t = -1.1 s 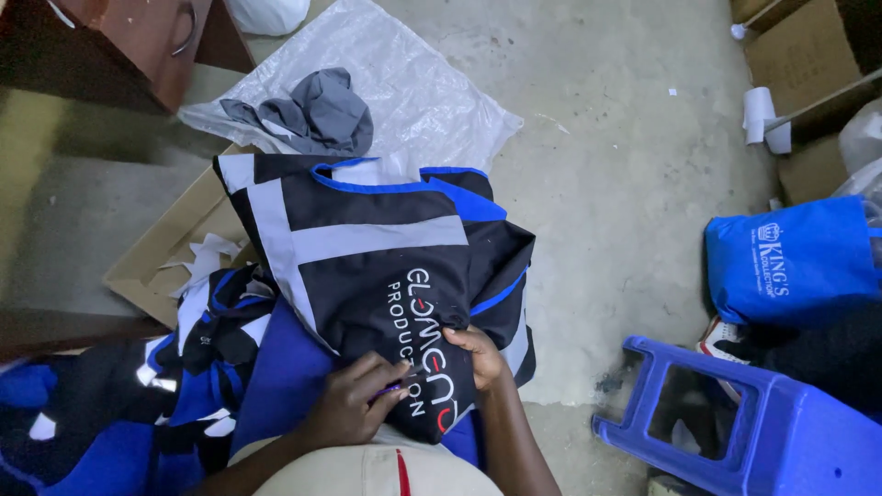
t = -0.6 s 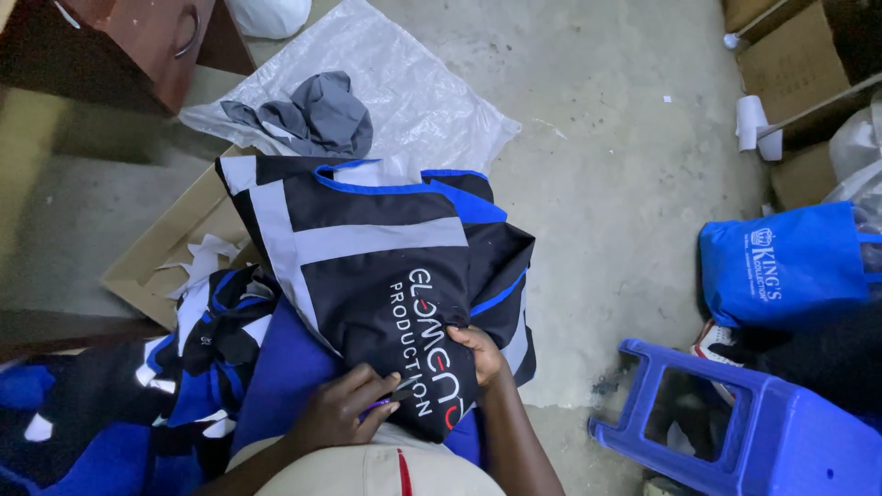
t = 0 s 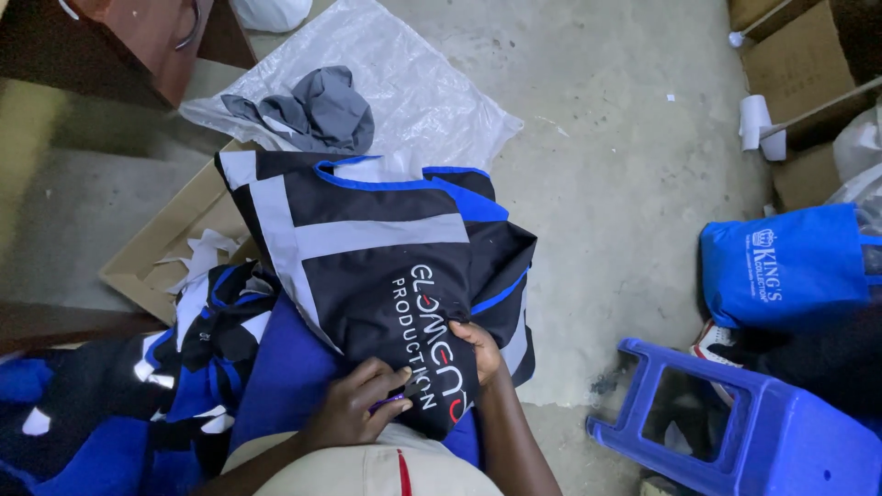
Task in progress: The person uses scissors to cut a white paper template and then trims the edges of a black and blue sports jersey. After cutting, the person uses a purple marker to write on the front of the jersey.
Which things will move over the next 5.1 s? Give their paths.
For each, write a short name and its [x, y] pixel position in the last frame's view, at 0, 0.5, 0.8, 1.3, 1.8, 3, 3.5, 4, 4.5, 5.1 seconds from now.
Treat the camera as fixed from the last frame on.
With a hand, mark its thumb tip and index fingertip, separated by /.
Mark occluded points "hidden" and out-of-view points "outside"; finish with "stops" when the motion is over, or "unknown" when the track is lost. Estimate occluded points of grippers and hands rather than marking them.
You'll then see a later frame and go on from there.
black and blue vest with logo: [400, 278] [399, 278] [399, 279] [395, 275] [395, 277] [388, 253] [395, 255] stops
small purple thread snips: [391, 397] [392, 389] [401, 384] [389, 405] [399, 400] [380, 362] [413, 380] [414, 383] [377, 361] [393, 367]
left hand: [407, 403]/[409, 373] [399, 393]/[403, 368] [400, 389]/[406, 369] [401, 410]/[405, 383] [410, 408]/[412, 380] [401, 351]/[405, 349] [411, 384]/[420, 374] [404, 382]/[415, 377] [393, 362]/[398, 321] [397, 381]/[393, 340]
right hand: [451, 327]/[425, 333] [454, 326]/[424, 339] [455, 326]/[426, 338] [448, 317]/[421, 326] [445, 317]/[421, 323] [432, 357]/[432, 359] [451, 344]/[452, 331] [464, 410]/[433, 367] [467, 362]/[445, 325] [476, 357]/[448, 328]

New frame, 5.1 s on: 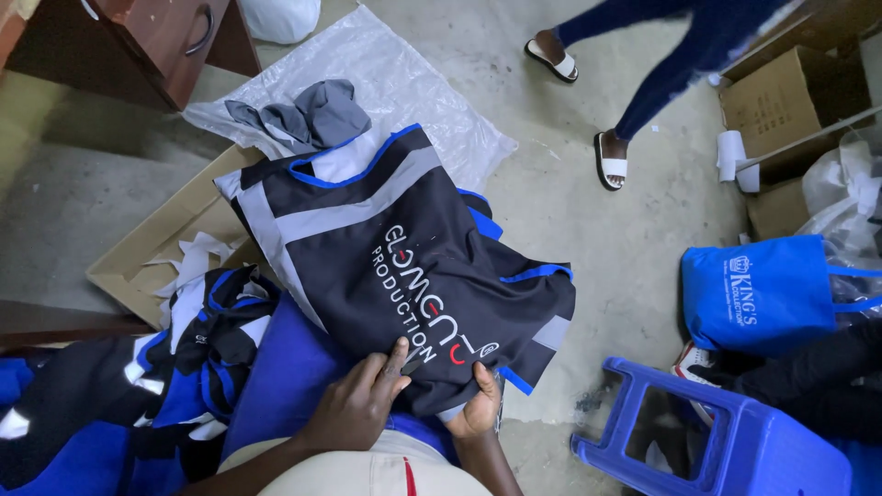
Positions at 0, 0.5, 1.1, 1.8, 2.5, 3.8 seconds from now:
small purple thread snips: [404, 369] [408, 363] [403, 359] [433, 356] stops
left hand: [407, 383]/[404, 342] [408, 376]/[407, 341] [403, 373]/[403, 339] [439, 378]/[430, 346] [429, 372]/[422, 345] [429, 371]/[425, 344]
right hand: [479, 364]/[452, 335] [475, 366]/[443, 340] [472, 363]/[439, 340] [453, 385]/[443, 354] stops

